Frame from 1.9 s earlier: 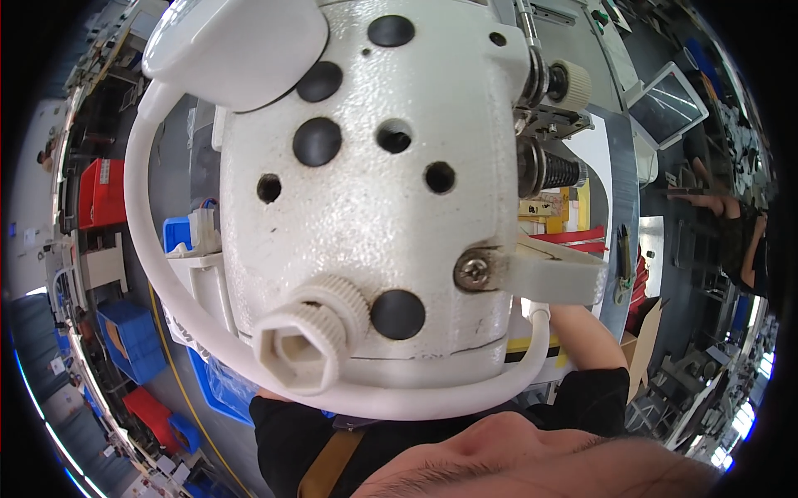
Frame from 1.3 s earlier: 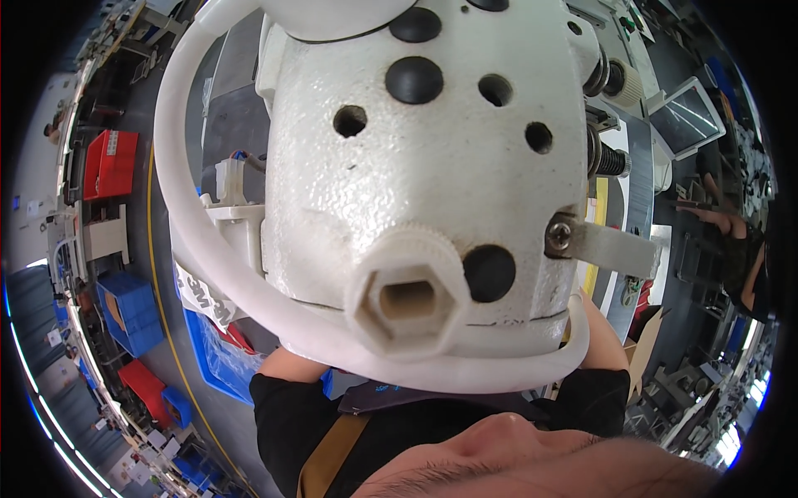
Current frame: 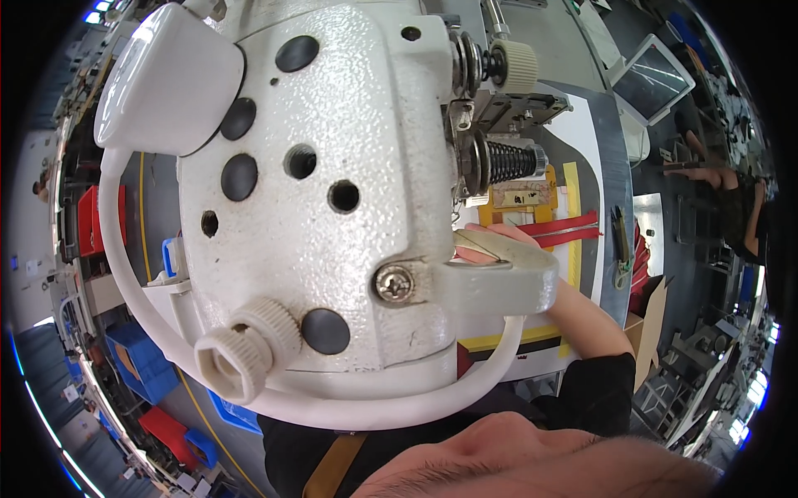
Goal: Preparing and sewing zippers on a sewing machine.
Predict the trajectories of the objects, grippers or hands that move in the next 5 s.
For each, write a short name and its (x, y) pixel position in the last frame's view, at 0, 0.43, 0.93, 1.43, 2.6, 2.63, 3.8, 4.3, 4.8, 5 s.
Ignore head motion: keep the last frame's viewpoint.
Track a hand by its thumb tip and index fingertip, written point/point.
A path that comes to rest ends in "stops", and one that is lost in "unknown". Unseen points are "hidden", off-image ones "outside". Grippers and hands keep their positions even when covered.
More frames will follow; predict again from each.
red zipper with dark red end tab: (539, 232) (572, 223) (564, 239) (577, 238) (571, 224) (570, 225) (558, 235) (569, 232) (584, 232) (586, 232)
left hand: (433, 317)/(442, 287) (426, 322)/(432, 291) (422, 330)/(425, 298) (420, 331)/(422, 297) (418, 321)/(423, 287) (418, 321)/(424, 287) (429, 322)/(436, 287) (404, 299)/(405, 276) (400, 280)/(398, 265) (402, 279)/(401, 260)
right hand: (484, 272)/(470, 248) (484, 264)/(468, 248) (490, 264)/(486, 257) (487, 262)/(479, 252) (490, 264)/(476, 250) (490, 265)/(475, 250) (471, 275)/(453, 259) (452, 274)/(443, 259) (453, 275)/(446, 259) (455, 275)/(450, 261)

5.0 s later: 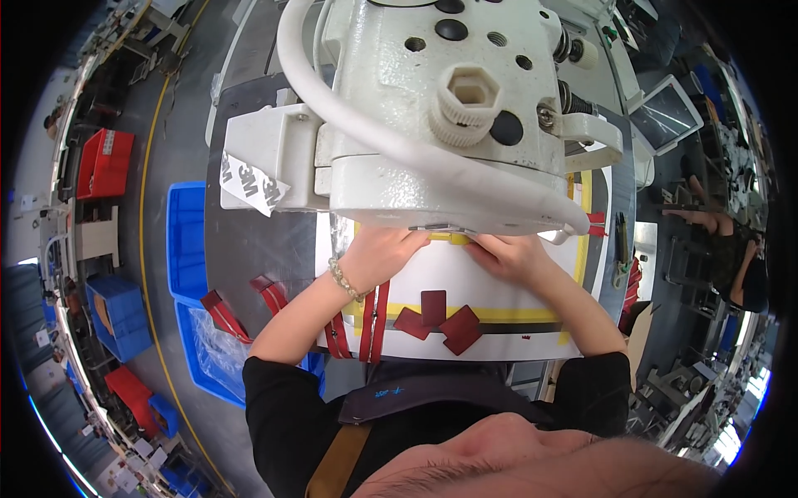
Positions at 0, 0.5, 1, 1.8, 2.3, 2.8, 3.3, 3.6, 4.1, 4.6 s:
red zipper with dark red end tab: (596, 224) (587, 225) (527, 220) (524, 217) stops
left hand: (421, 246)/(423, 227) (429, 241)/(441, 223) (433, 238)/(442, 220) (425, 238)/(427, 210) (423, 237)/(428, 213) (412, 243)/(423, 221) (416, 237)/(423, 211) (415, 236)/(423, 207) (416, 232)/(433, 207) (415, 236)/(424, 209)
right hand: (473, 248)/(472, 232) (471, 246)/(469, 230) (458, 242)/(456, 216) (456, 237)/(455, 216) stops

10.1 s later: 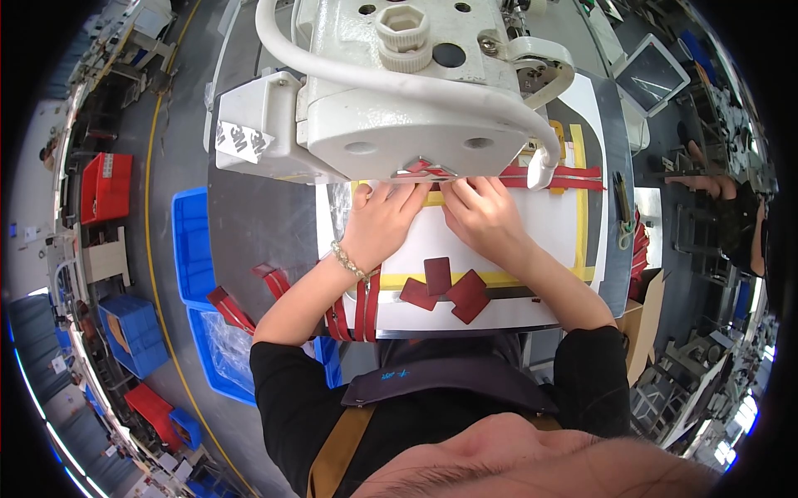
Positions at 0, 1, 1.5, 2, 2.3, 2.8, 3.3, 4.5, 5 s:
red zipper with dark red end tab: (515, 177) (509, 175) (515, 173) (507, 165) (501, 164) (513, 178) (516, 182) (504, 179) (528, 189)
left hand: (408, 203)/(424, 183) (411, 204)/(425, 177) (408, 201)/(407, 181) (409, 194)/(401, 171) (404, 194)/(398, 173) (408, 203)/(391, 171) (418, 214)/(399, 183) (428, 212)/(403, 194) (425, 211)/(404, 189)
right hand: (453, 203)/(450, 185) (452, 201)/(449, 185) (461, 204)/(463, 198) (458, 197)/(458, 190) (456, 197)/(456, 190) (461, 208)/(461, 201) (462, 164)/(469, 141) (468, 178)/(489, 184) (437, 180)/(450, 180)

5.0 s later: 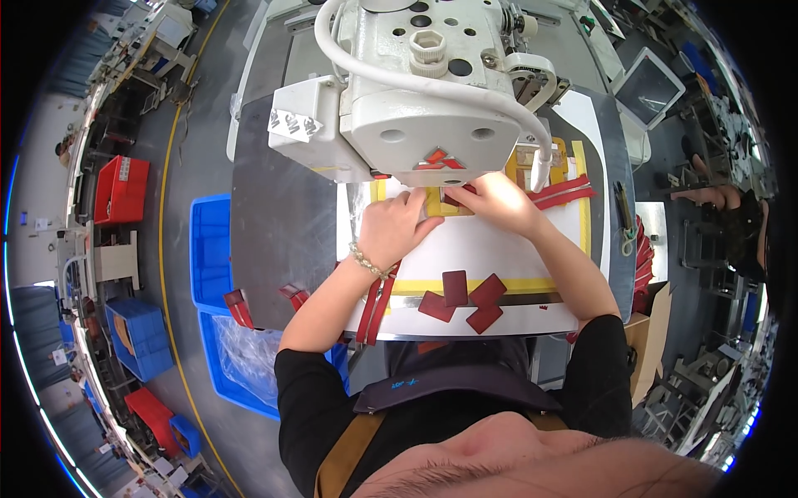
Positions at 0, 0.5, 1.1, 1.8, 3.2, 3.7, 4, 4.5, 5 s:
red zipper with dark red end tab: (534, 199) (575, 219) (491, 215) (411, 308) (431, 282) stops
left hand: (438, 221)/(419, 199) (437, 226)/(457, 200) (414, 224)/(451, 184) (407, 228)/(423, 234) (424, 223)/(418, 234) (422, 225)/(419, 234) (420, 223)/(418, 235) (417, 222)/(415, 236) (415, 219)/(414, 238)
right hand: (450, 191)/(462, 192) (506, 233)/(517, 236) (465, 266)/(467, 252) (440, 399)/(382, 341) (438, 261)/(437, 263) (437, 262)/(444, 267) (435, 265)/(442, 268) (441, 256)/(438, 266) (443, 251)/(436, 264)

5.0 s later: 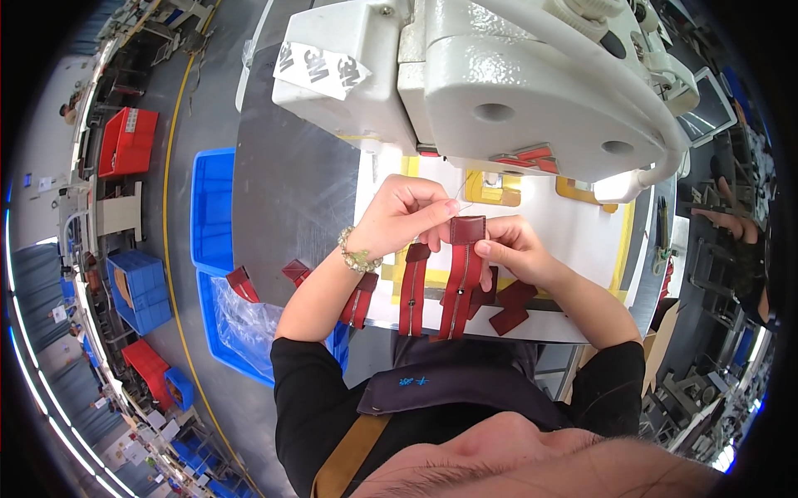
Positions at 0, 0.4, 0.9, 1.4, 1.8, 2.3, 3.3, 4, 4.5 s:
left hand: (452, 204)/(447, 226) (448, 201)/(443, 229) (458, 226)/(447, 231) (456, 226)/(440, 233) (458, 214)/(451, 233) (463, 219)/(465, 235) (459, 215)/(465, 208) (457, 209)/(458, 206) (463, 209)/(457, 217)
right hand: (478, 246)/(467, 258) (479, 236)/(461, 252) (477, 238)/(460, 263) (474, 235)/(462, 259) (467, 257)/(473, 264) (456, 273)/(466, 256) (460, 246)/(460, 249) stops

